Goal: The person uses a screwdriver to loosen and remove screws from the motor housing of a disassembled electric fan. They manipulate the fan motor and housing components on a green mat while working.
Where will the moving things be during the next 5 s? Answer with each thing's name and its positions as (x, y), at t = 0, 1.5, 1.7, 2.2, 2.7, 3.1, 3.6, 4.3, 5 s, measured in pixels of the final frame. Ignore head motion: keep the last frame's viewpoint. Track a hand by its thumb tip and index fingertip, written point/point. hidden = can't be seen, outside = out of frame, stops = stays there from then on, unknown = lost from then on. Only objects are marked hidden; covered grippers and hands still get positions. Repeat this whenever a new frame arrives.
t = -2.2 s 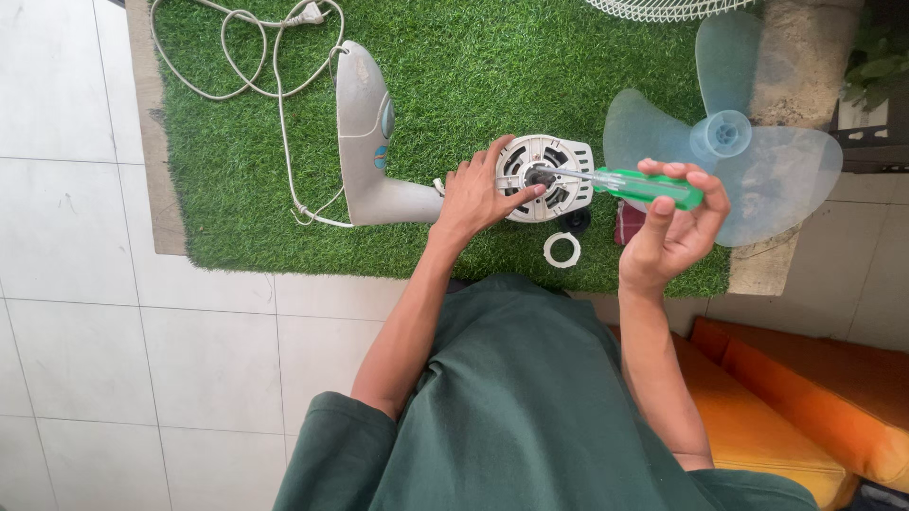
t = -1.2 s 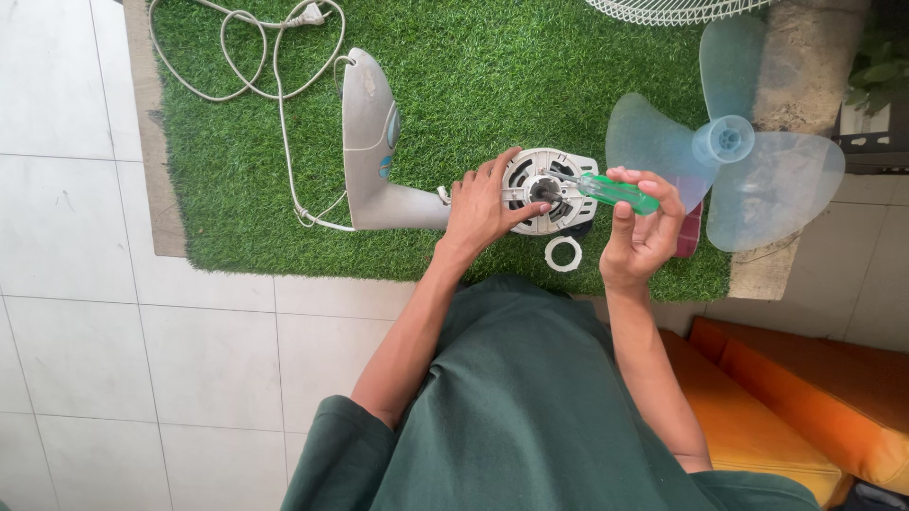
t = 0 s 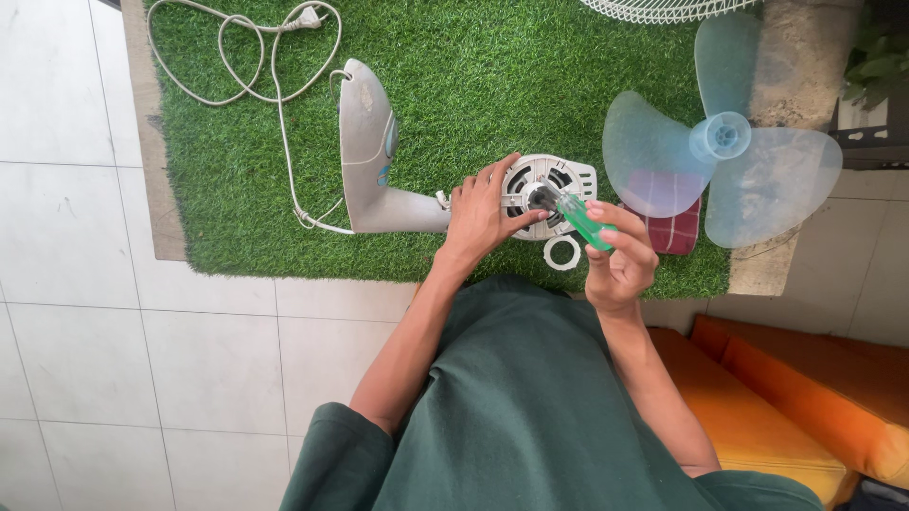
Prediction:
right hand: (585, 242)/(606, 230) (574, 243)/(595, 236) (573, 244)/(594, 234) (587, 246)/(588, 234) (570, 251)/(592, 243) (573, 251)/(617, 235) (583, 257)/(594, 239) (581, 242)/(622, 223) (611, 237)/(615, 210)

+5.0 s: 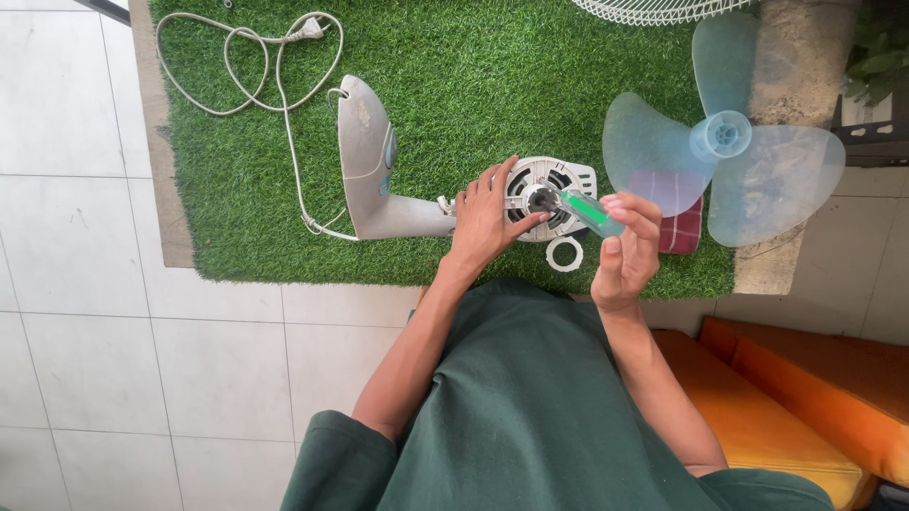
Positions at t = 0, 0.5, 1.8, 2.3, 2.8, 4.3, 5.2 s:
left hand: (548, 219)/(511, 156) (547, 218)/(509, 155) (548, 216)/(510, 154) (547, 213)/(530, 159) (546, 214)/(537, 170) stops
right hand: (611, 239)/(614, 211) (579, 246)/(592, 232) (583, 231)/(608, 213) (605, 230)/(610, 215) (569, 241)/(588, 226) (586, 235)/(622, 208) (578, 241)/(600, 222)

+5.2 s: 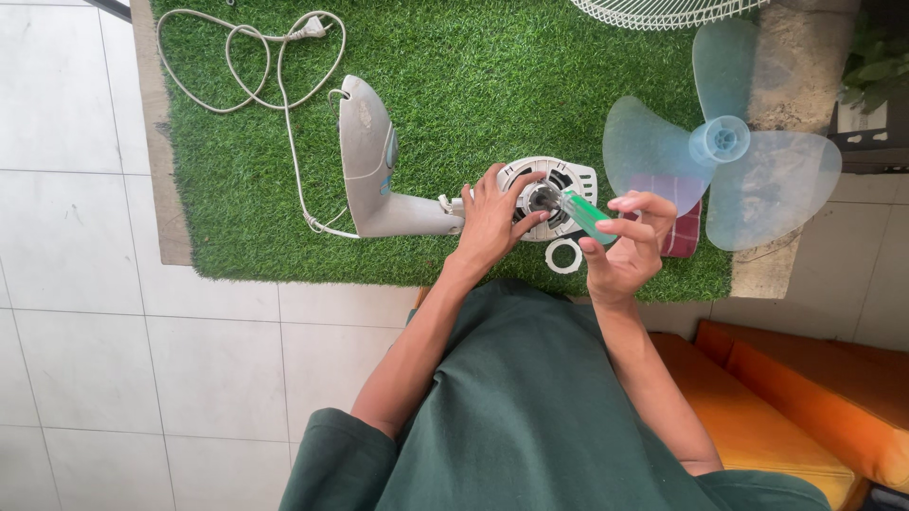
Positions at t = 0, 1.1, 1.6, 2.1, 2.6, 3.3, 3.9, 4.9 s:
right hand: (580, 241)/(601, 223) (621, 240)/(616, 223) (587, 236)/(611, 222) (605, 239)/(614, 221) (630, 238)/(613, 219) (591, 243)/(623, 213) (602, 238)/(619, 215) (588, 236)/(605, 217)

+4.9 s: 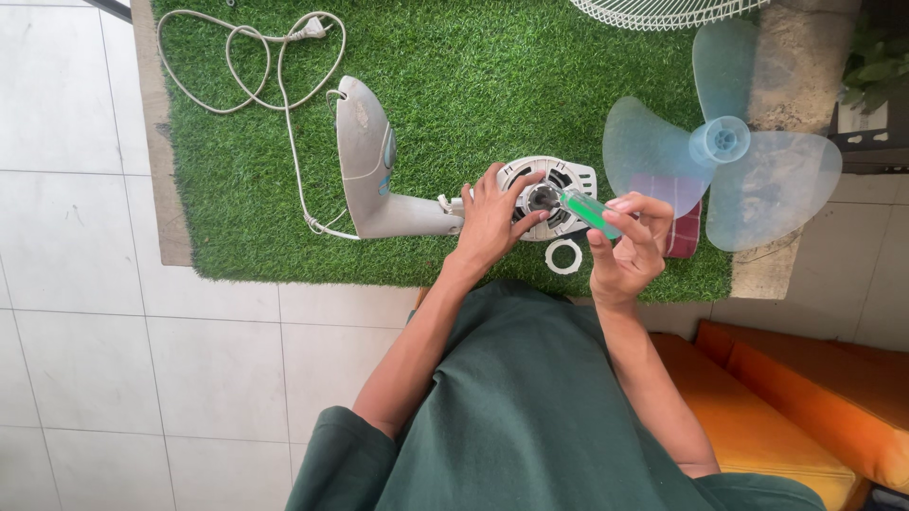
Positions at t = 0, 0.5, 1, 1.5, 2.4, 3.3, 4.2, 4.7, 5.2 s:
right hand: (586, 236)/(603, 216) (595, 232)/(629, 213) (599, 241)/(618, 218) (584, 231)/(601, 217) (620, 237)/(609, 218) (603, 231)/(616, 208) (586, 226)/(614, 196) (591, 229)/(611, 202) (599, 232)/(604, 210)

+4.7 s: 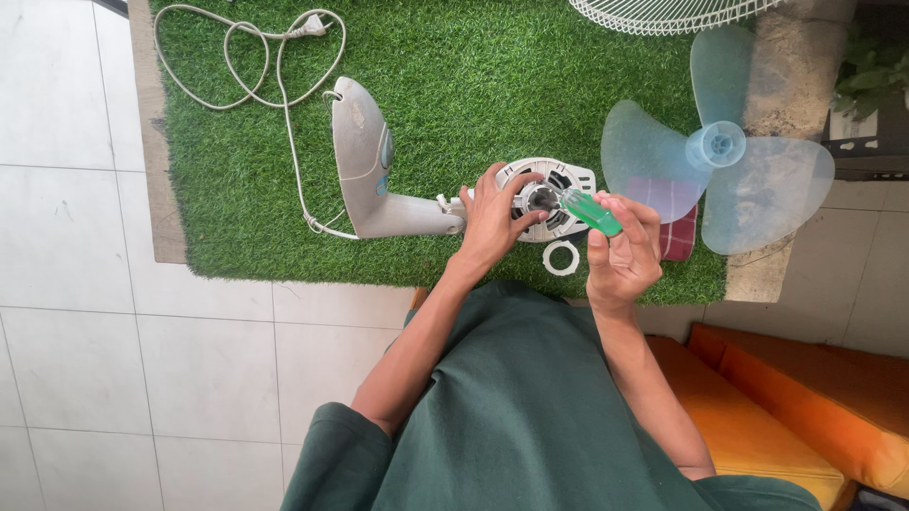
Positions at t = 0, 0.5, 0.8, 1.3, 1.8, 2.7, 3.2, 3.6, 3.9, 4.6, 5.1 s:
right hand: (592, 230)/(611, 204) (599, 233)/(604, 211) (595, 238)/(595, 217) (577, 233)/(589, 221) (588, 231)/(613, 217) (574, 232)/(590, 226) (585, 234)/(596, 225) (589, 232)/(600, 225) (590, 232)/(604, 226) (585, 226)/(612, 216) (604, 231)/(616, 214)

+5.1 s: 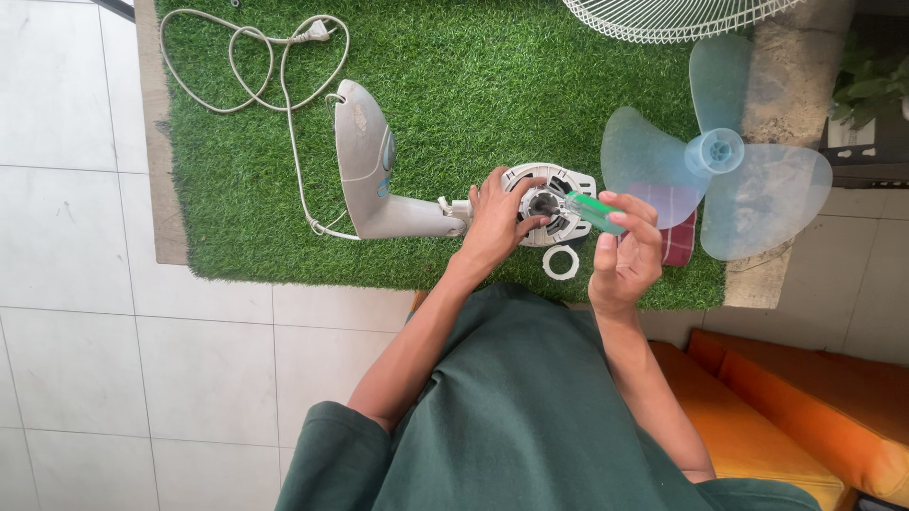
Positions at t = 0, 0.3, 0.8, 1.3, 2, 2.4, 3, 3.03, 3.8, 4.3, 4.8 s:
green-handled screwdriver: (591, 210) (593, 210) (589, 210) (583, 209) (586, 210) (585, 211) (597, 208) (603, 206) (605, 191) (655, 195) (649, 175)
right hand: (603, 233)/(615, 217) (595, 238)/(599, 217) (596, 230)/(620, 217) (590, 231)/(618, 220) (592, 228)/(616, 221) (592, 230)/(618, 224) (612, 234)/(639, 227) (621, 234)/(647, 227) (579, 174)/(570, 163) (549, 194)/(544, 175) (548, 194)/(542, 182)

